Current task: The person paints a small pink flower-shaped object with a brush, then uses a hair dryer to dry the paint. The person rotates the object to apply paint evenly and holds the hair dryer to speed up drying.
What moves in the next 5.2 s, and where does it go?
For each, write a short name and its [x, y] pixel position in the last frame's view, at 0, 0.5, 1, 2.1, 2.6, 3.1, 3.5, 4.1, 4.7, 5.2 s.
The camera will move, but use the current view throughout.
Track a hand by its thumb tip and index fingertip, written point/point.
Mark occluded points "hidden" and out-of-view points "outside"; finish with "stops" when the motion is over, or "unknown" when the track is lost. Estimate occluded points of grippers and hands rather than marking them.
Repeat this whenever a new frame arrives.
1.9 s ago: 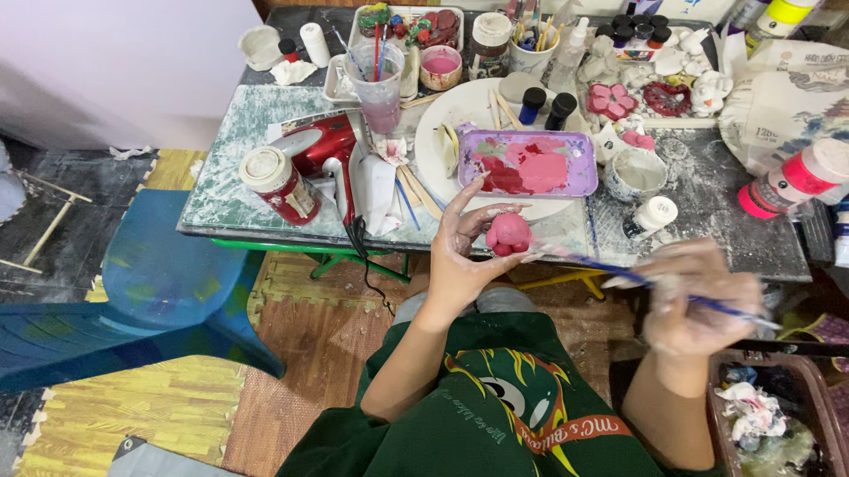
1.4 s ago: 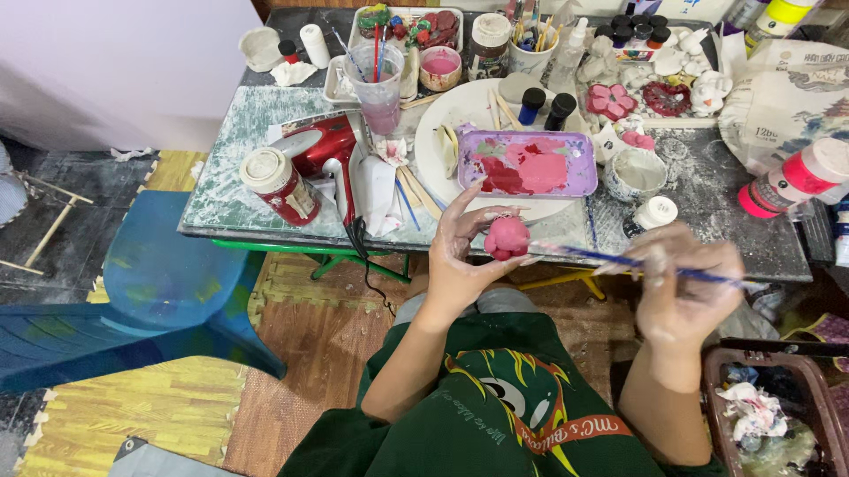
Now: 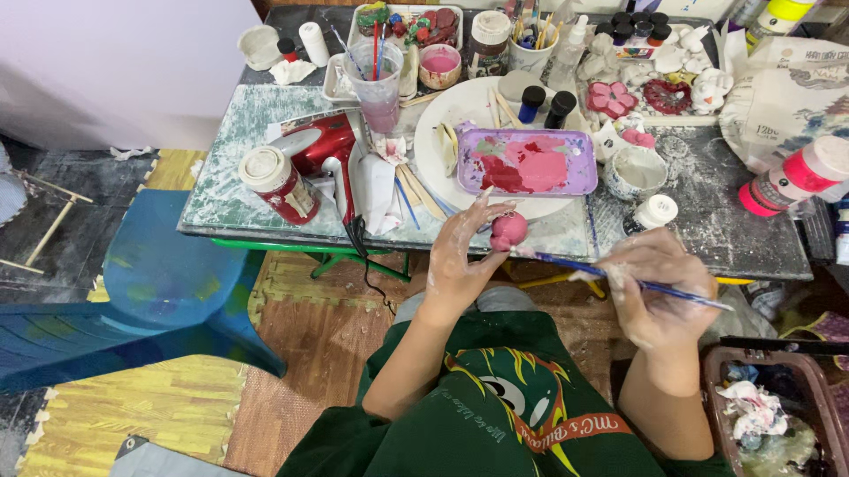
long blue paintbrush: [617, 277] [633, 270] [621, 280] [609, 299] [616, 293] [617, 279] [647, 271] [636, 251] [635, 262] [623, 267]
left hand: [507, 247]/[487, 187] [507, 246]/[487, 190] [505, 247]/[488, 188] [521, 246]/[465, 178] [527, 247]/[468, 179] [528, 255]/[471, 181] [524, 258]/[467, 184] [519, 258]/[469, 182] [517, 263]/[466, 182] [517, 263]/[472, 189]
right hand: [613, 270]/[619, 271] [636, 256]/[659, 264] [620, 276]/[633, 275] [623, 297]/[616, 292] [619, 288]/[630, 290] [630, 271]/[653, 280] [662, 256]/[685, 265] [642, 236]/[665, 247] [657, 249]/[676, 259] [636, 255]/[660, 266]

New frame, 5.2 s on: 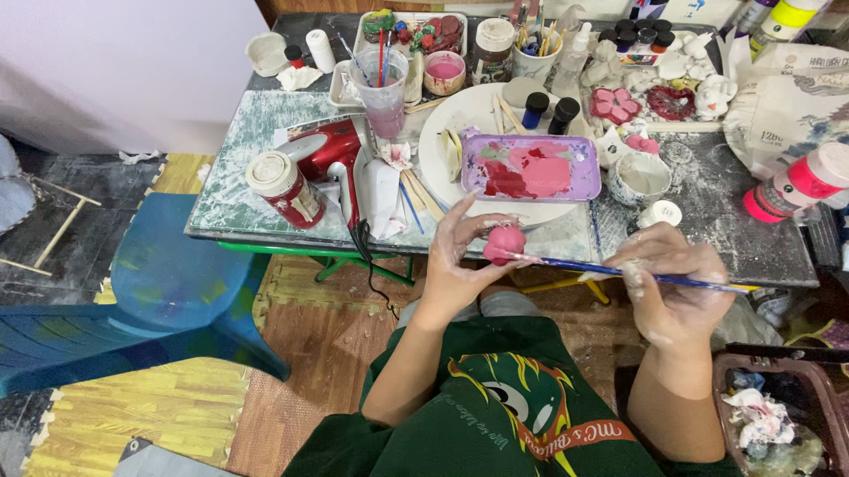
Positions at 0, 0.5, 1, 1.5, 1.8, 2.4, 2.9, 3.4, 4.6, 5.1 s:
long blue paintbrush: [624, 272] [645, 255] [655, 268] [664, 276] [692, 261] [648, 291] [651, 283] [617, 288] [648, 271] [657, 263]
left hand: [518, 267]/[473, 194] [512, 267]/[471, 206] [509, 272]/[472, 212] [516, 268]/[463, 199] [514, 268]/[467, 184] [519, 266]/[469, 184] [517, 267]/[465, 186] [521, 265]/[466, 188] [517, 257]/[456, 188] [516, 260]/[458, 188]
right hand: [636, 260]/[661, 271] [656, 236]/[680, 253] [681, 252]/[696, 262] [690, 261]/[706, 269] [757, 253]/[750, 269] [659, 284]/[686, 280] [668, 272]/[694, 274] [635, 286]/[650, 286] [668, 265]/[692, 269] [679, 253]/[704, 263]

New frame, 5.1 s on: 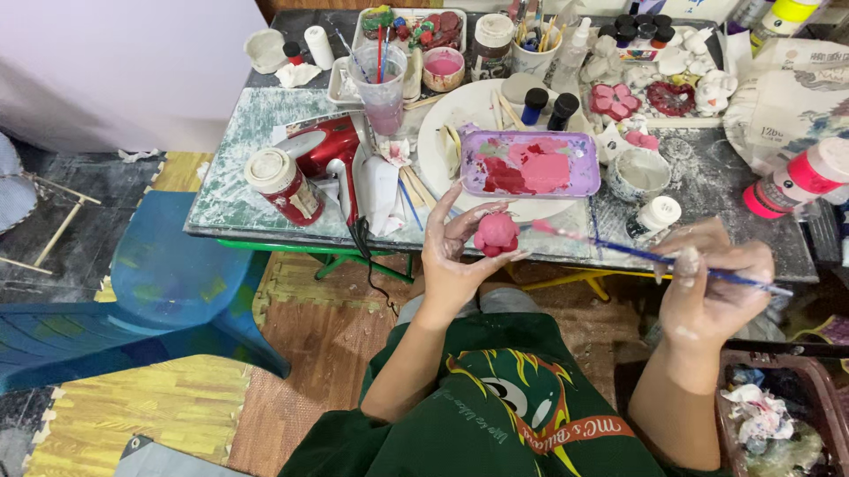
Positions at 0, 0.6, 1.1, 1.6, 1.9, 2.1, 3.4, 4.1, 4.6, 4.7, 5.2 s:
small pink flower-shaped figurine: [496, 233] [486, 230] [465, 225] [482, 232] [490, 236] [493, 237] [498, 239] [499, 239] [501, 241] [502, 240] [511, 253]
long blue paintbrush: [659, 260] [689, 241] [634, 248] [632, 254] [646, 258] [640, 257] [625, 260] [636, 259] [644, 256] [651, 248] [634, 211]
left hand: [517, 256]/[459, 185] [505, 253]/[446, 181] [481, 247]/[432, 177] [500, 255]/[454, 184] [511, 259]/[462, 189] [518, 261]/[469, 188] [523, 261]/[478, 190] [522, 262]/[477, 191] [520, 264]/[477, 192] [520, 265]/[478, 193] [521, 281]/[501, 201]
right hand: [682, 249]/[707, 260] [727, 241]/[734, 250] [668, 249]/[678, 252] [663, 262]/[680, 257] [670, 256]/[689, 258] [655, 247]/[676, 242] [620, 246]/[634, 260] [642, 243]/[658, 241] [650, 237]/[656, 245] [657, 232]/[660, 241] [633, 203]/[646, 207]

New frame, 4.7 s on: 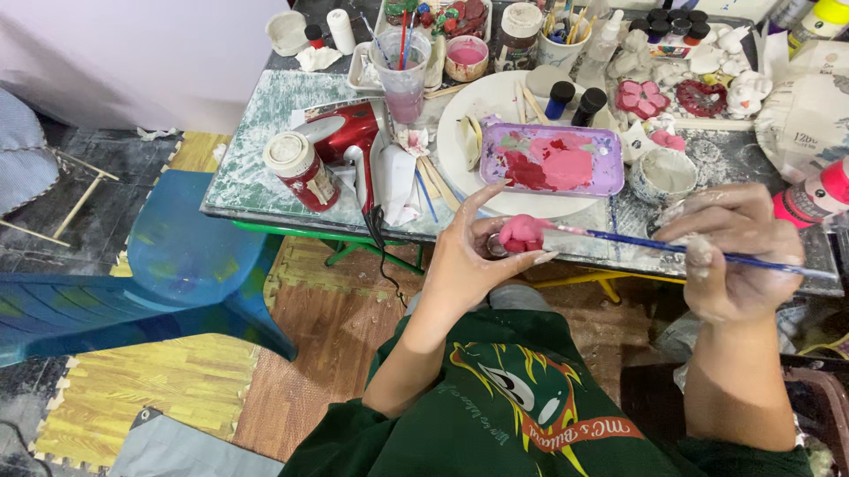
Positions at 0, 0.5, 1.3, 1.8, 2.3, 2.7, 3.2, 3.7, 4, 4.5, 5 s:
small pink flower-shaped figurine: [521, 235] [531, 248] [531, 247] [530, 248] [530, 248] [523, 233] [513, 222] [512, 222] [511, 221] stops
long blue paintbrush: [679, 249] [664, 211] [646, 197] [647, 195] [647, 191] [687, 163] [637, 254] [651, 244] [636, 248] [659, 220] [666, 226]
left hand: [539, 261]/[499, 185] [540, 278]/[522, 194] [538, 277]/[523, 193] [540, 278]/[520, 191] [538, 277]/[523, 193] [539, 265]/[508, 182] [537, 242]/[495, 175] [534, 243]/[494, 176] [532, 240]/[492, 176] [521, 235]/[494, 181] [527, 238]/[478, 172]
right hand: [687, 234]/[689, 243] [663, 202]/[677, 206] [647, 192]/[665, 189] [649, 183]/[666, 187] [646, 177]/[664, 181] [698, 148]/[717, 144] [642, 245]/[668, 241] [674, 235]/[700, 228] [648, 241]/[662, 238] [679, 196]/[703, 201] [689, 216]/[712, 221]

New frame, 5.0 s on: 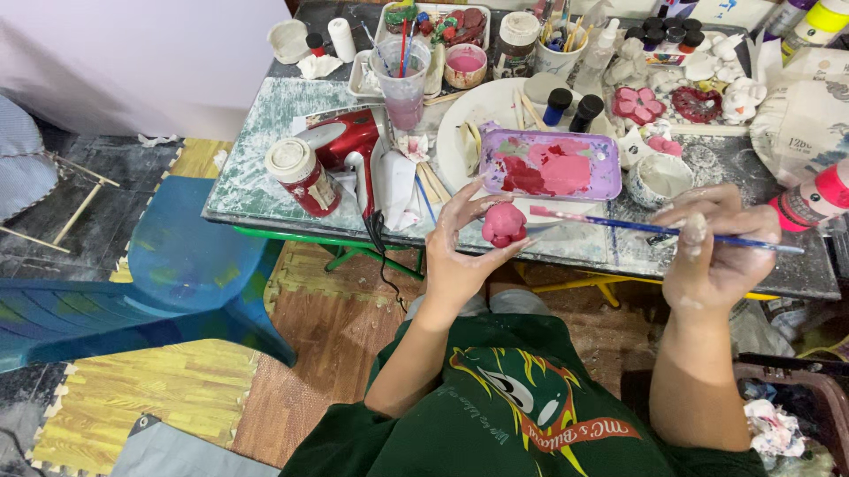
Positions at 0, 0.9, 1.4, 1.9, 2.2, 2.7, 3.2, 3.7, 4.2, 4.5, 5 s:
small pink flower-shaped figurine: [504, 224] [503, 224] [500, 224] [506, 229] [501, 228] [504, 211] [520, 212] [490, 211] [448, 211] [382, 217] [316, 242]
long blue paintbrush: [663, 231] [648, 246] [679, 228] [643, 261] [663, 231] [640, 239] [633, 233] [689, 206] [603, 187] [593, 200] [593, 200]
left hand: [526, 243]/[479, 177] [521, 238]/[481, 181] [521, 238]/[473, 181] [522, 251]/[483, 183] [521, 250]/[477, 183] [523, 234]/[483, 168] [531, 237]/[500, 166] [506, 233]/[468, 171] [470, 226]/[427, 179] [407, 227]/[366, 189] [338, 245]/[306, 223]
right hand: [686, 222]/[709, 226] [663, 229]/[692, 231] [703, 213]/[725, 225] [647, 244]/[666, 254] [682, 214]/[699, 231] [669, 238]/[681, 245] [658, 225]/[666, 237] [697, 206]/[711, 213] [614, 205]/[629, 203] [565, 213]/[578, 195] [360, 208]/[392, 158]

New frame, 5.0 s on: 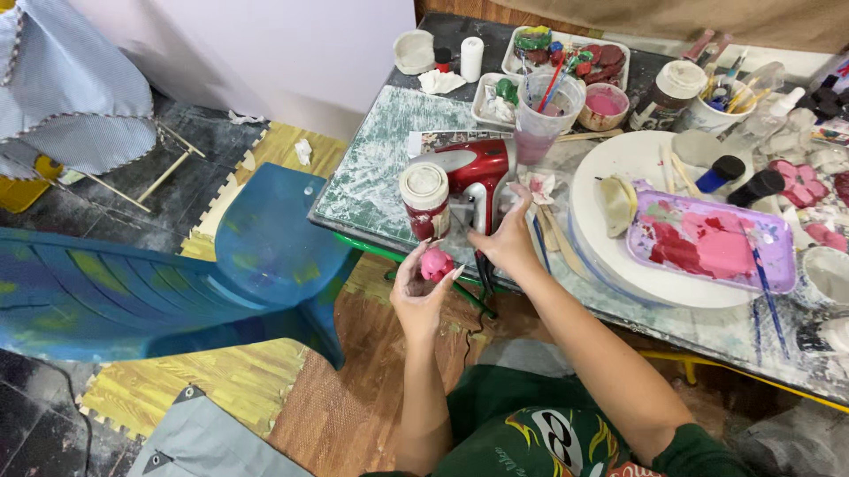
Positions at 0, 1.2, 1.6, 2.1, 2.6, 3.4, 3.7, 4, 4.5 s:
small pink flower-shaped figurine: [435, 265] [517, 225] [510, 225] [511, 226] [508, 226] hidden hidden hidden hidden
red and silver hair dryer: [474, 166] [767, 158] [831, 190] [757, 172] [621, 162] [615, 155] [612, 156] [560, 173] [556, 186]
left hand: [454, 271]/[425, 242] [528, 241]/[511, 193] [520, 244]/[505, 201] [508, 242]/[496, 201] [471, 211]/[483, 198] [585, 217]/[541, 146] [581, 215]/[544, 144] [542, 232]/[514, 170] [527, 233]/[499, 178]
right hand: [472, 233]/[515, 188] [720, 274]/[662, 232] [761, 305]/[721, 245] [671, 239]/[678, 224] [631, 227]/[680, 188] [623, 237]/[644, 194] [624, 236]/[656, 190] [603, 240]/[626, 186] [587, 259]/[608, 202]

